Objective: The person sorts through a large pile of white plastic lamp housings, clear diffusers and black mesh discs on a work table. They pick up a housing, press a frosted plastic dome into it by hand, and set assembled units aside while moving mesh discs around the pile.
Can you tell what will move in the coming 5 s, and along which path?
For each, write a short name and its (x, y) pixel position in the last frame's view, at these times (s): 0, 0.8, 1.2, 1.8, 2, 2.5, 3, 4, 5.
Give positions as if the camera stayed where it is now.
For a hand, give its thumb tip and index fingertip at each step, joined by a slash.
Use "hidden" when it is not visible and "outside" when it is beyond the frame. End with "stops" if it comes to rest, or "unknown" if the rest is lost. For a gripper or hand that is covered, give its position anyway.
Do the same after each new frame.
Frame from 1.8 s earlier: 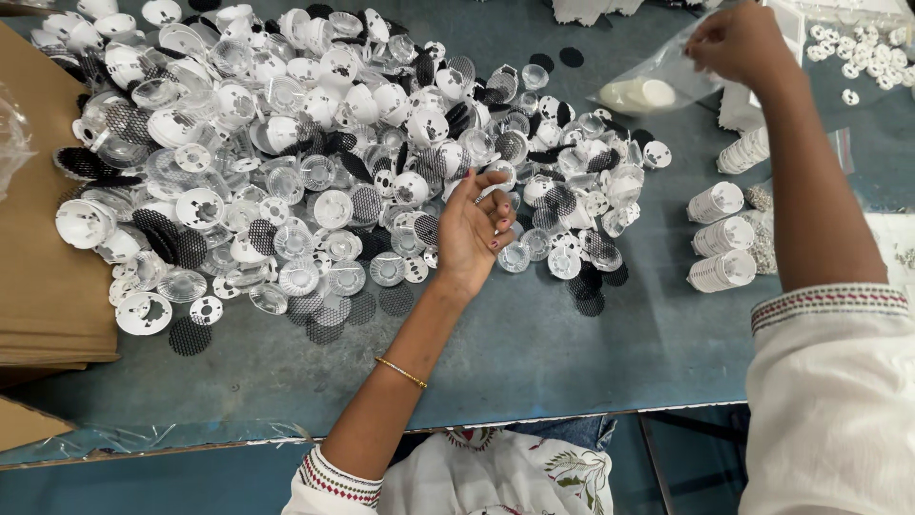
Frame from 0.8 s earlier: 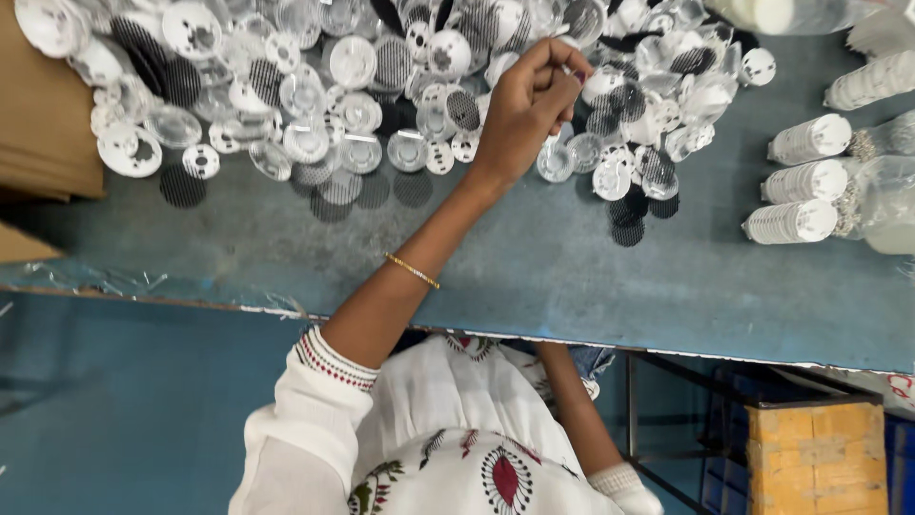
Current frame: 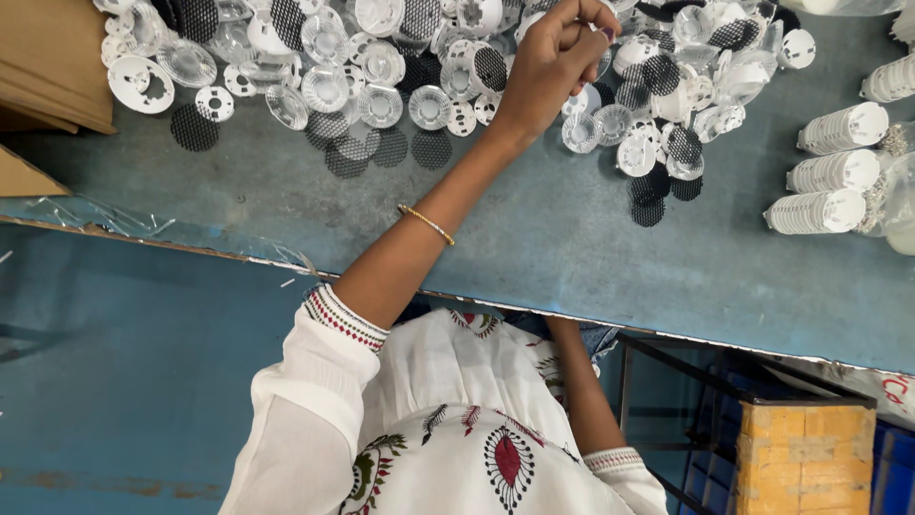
left hand: (603, 39)/(612, 36) (610, 97)/(613, 98) (613, 105)/(610, 104) (605, 110)/(605, 107) (608, 108)/(607, 106) (609, 112)/(613, 110) (618, 119)/(619, 115) stops

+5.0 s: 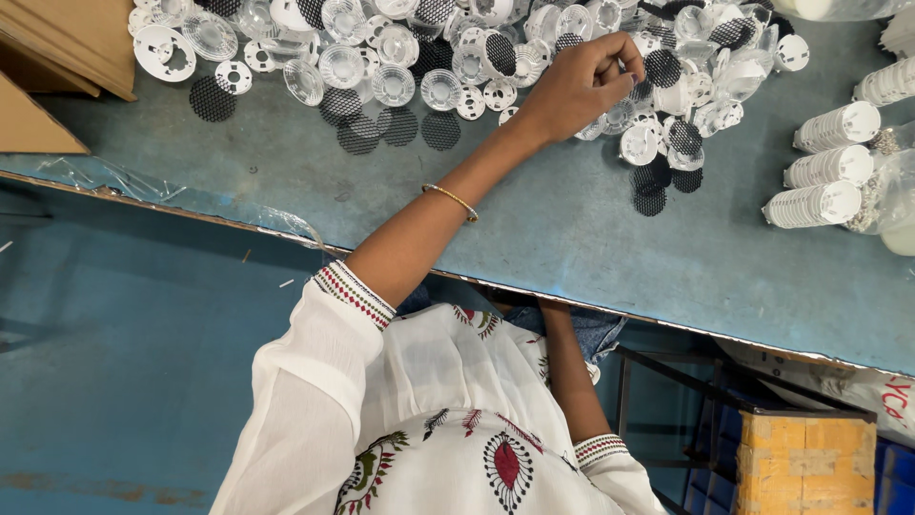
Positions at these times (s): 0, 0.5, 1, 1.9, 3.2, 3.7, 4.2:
stack of black mesh discs: hidden hidden hidden outside (628, 97) (627, 87) (630, 84)
left hand: (630, 82)/(631, 78) (608, 24)/(610, 18) (607, 5)/outside (611, 8)/outside (639, 38)/(660, 81) (641, 31)/(661, 72) (642, 28)/(665, 64)
right hand: (524, 247)/(540, 223) (511, 298)/(516, 278) (711, 116)/(709, 103) (660, 9)/outside (695, 94)/(703, 67) (708, 83)/(710, 60) (672, 144)/(690, 116)

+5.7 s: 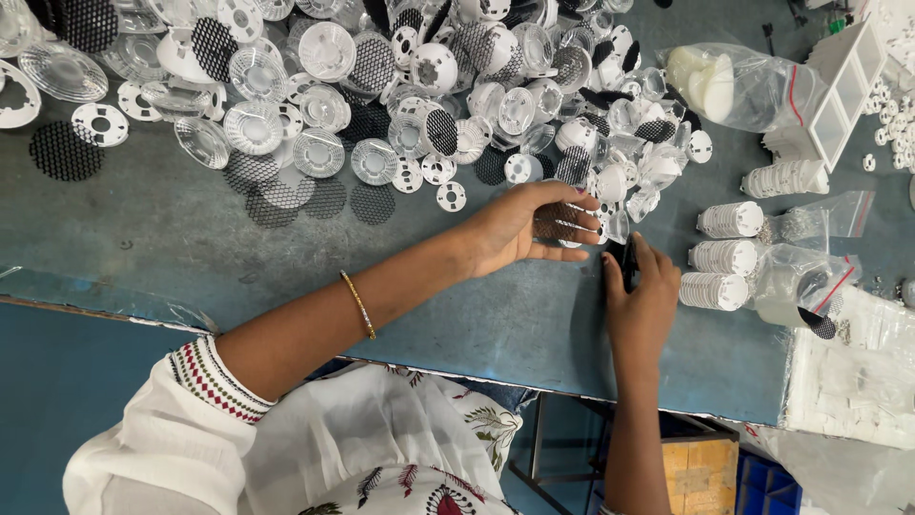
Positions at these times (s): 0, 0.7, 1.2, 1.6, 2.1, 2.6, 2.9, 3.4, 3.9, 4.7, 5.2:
stack of black mesh discs: (558, 223) (558, 235) (565, 259) (554, 257) (553, 237) (546, 244) (403, 183) (81, 256) (145, 213) (192, 213) (253, 222)
left hand: (574, 190)/(591, 209) (576, 200)/(593, 221) (572, 191)/(598, 245) (570, 199)/(593, 233) (561, 190)/(588, 218) (569, 187)/(577, 207) (396, 119)/(415, 131) (22, 209)/(72, 196) (180, 203)/(178, 168) (149, 212)/(126, 175) (193, 222)/(155, 151)
right hand: (605, 259)/(638, 235) (647, 257)/(668, 228) (573, 269)/(578, 231) (573, 290)/(602, 239) (538, 283)/(539, 257) (559, 239)/(593, 223) (484, 235)/(501, 211) (295, 215)/(329, 169) (239, 227)/(269, 163) (182, 243)/(206, 177) (228, 245)/(255, 197)

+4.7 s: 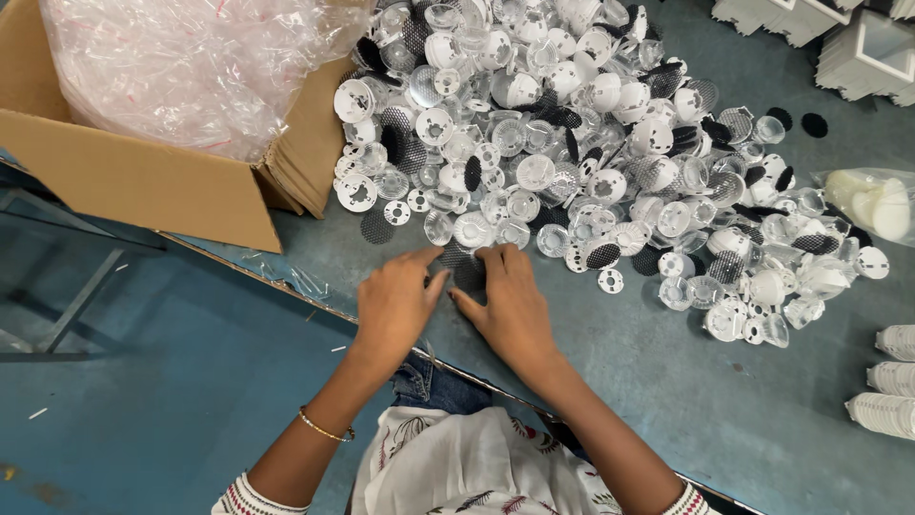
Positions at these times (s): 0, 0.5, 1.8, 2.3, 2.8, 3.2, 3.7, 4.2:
stack of black mesh discs: (469, 276) (503, 286) (606, 266) (605, 280) (610, 282) (606, 287) (620, 319) (619, 310)
left hand: (445, 273)/(436, 249) (466, 282)/(455, 236) (517, 274)/(527, 270) (550, 287)/(556, 282) (570, 279)/(568, 275) (580, 289)/(583, 285) (612, 313)/(618, 308) (630, 299)/(626, 288)
right hand: (459, 295)/(482, 255) (486, 300)/(506, 270) (587, 277)/(624, 244) (584, 291)/(623, 247) (591, 295)/(624, 260) (596, 299)/(620, 264) (637, 325)/(621, 292) (631, 323)/(622, 286)

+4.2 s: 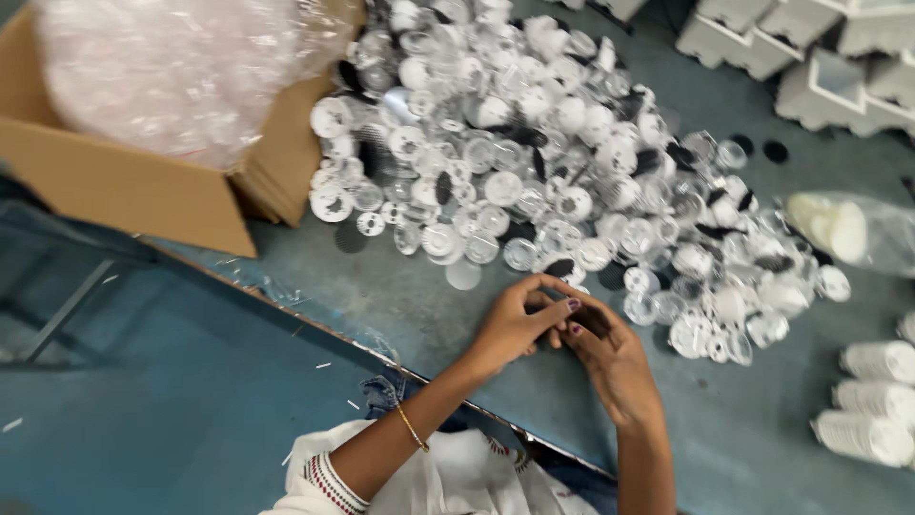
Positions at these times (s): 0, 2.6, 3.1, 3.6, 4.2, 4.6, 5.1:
stack of black mesh discs: (560, 318) hidden (591, 323) (602, 349) (766, 279) (775, 92) hidden
clear bag of black mesh discs: hidden hidden hidden outside (709, 93) (712, 63) (687, 112)
right hand: (571, 330)/(565, 294) (610, 238)/(590, 223) (634, 319)/(606, 286) (644, 342)/(615, 305) (821, 273)/(792, 235) (861, 39)/(809, 29) (765, 96)/(793, 112)

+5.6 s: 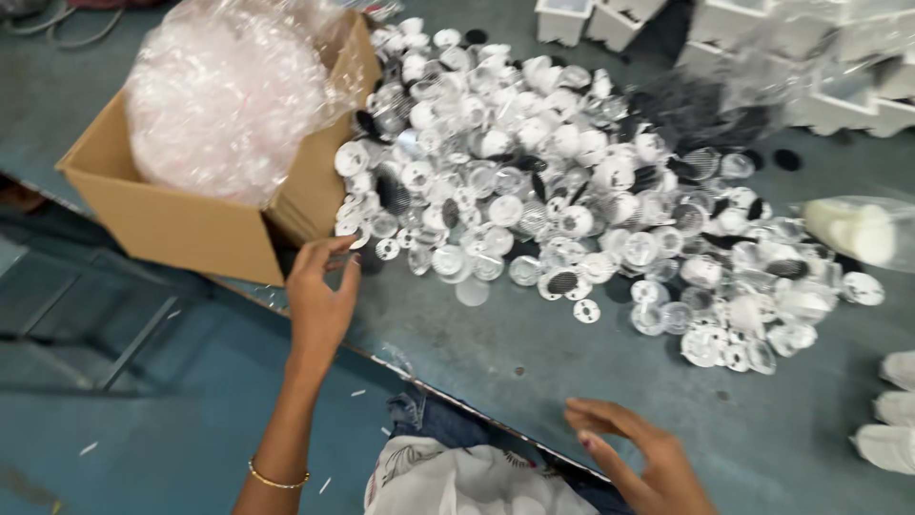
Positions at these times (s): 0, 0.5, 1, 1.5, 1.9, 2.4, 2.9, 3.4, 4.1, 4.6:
small bunch of black mesh discs: (337, 263) (359, 265) (349, 237) hidden hidden hidden hidden (378, 102) (415, 103) (443, 104)
left hand: (359, 259)/(354, 233) (358, 251)/(351, 243) (304, 215)/(321, 219) (349, 124)/(347, 117) (367, 148)/(354, 109) (366, 158)/(352, 118) (358, 145)/(348, 117) (338, 118)/(342, 114) (337, 92)/(331, 101) (407, 91)/(430, 101)
right hand: (583, 438)/(575, 402) (478, 301)/(471, 282) (384, 211)/(353, 184) (370, 202)/(353, 185) (376, 192)/(361, 180) (423, 110)/(418, 98) (373, 103)/(374, 88) (363, 128)/(351, 86) (369, 68)/(375, 53) (425, 90)/(439, 82)

